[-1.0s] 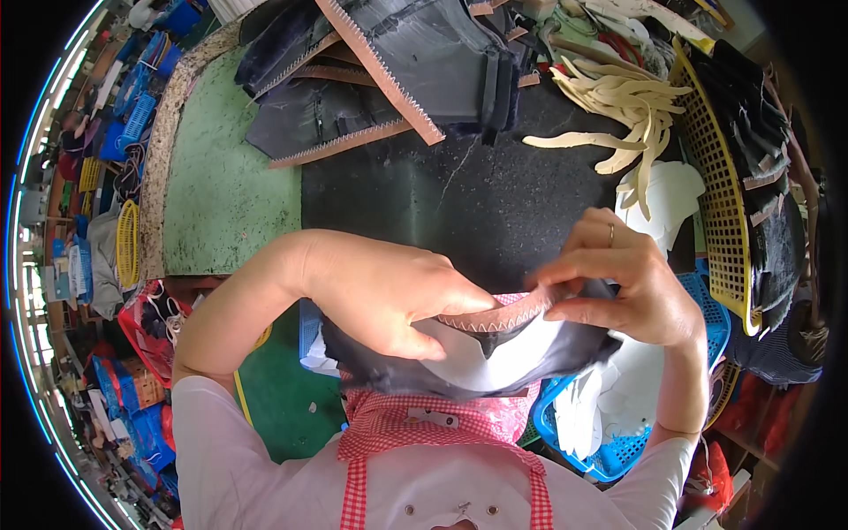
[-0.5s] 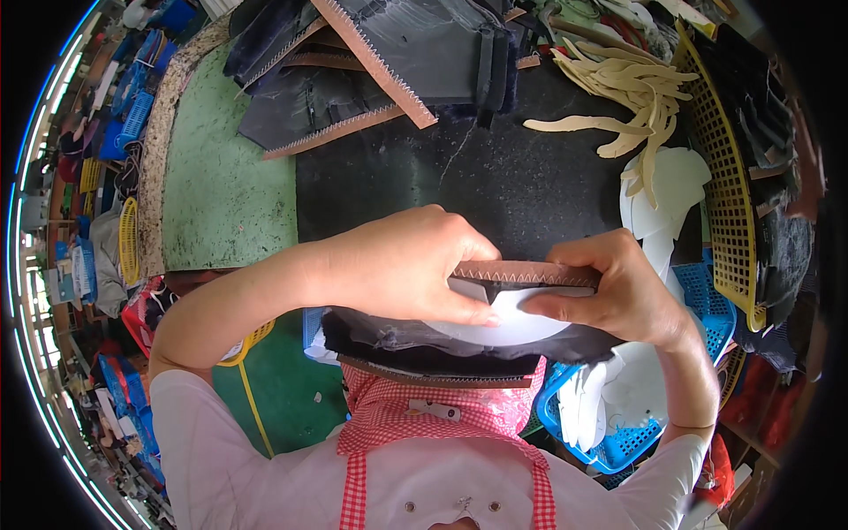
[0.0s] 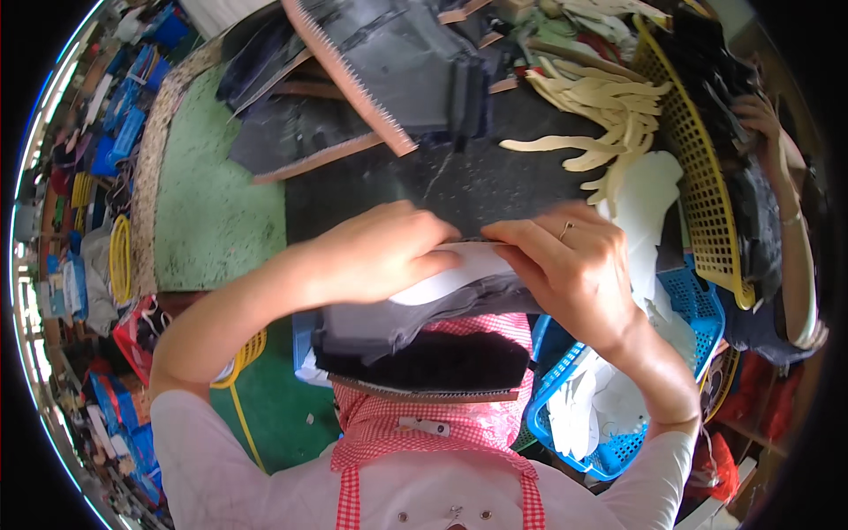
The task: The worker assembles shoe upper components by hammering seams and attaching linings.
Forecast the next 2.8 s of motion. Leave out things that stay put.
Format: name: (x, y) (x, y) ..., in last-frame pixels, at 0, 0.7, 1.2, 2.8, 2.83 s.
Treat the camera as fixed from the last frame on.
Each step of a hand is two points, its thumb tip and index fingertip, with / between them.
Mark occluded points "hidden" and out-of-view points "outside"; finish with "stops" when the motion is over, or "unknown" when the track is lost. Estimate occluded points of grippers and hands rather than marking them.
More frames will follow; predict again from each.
dark shoe upper with white patch and brown trim: (448, 284) (450, 268) (479, 252) (454, 309) (455, 309)
thin beige curved strip: (559, 142) (559, 142) (585, 148) (433, 253) (436, 252)
left hand: (454, 272)/(453, 257) (482, 320)/(529, 331) (555, 162)/(535, 154) (413, 329)/(429, 309) (413, 329)/(429, 309)
right hand: (521, 261)/(509, 240) (605, 140)/(591, 118) (618, 151)/(622, 139) (450, 264)/(444, 254) (451, 261)/(446, 252)

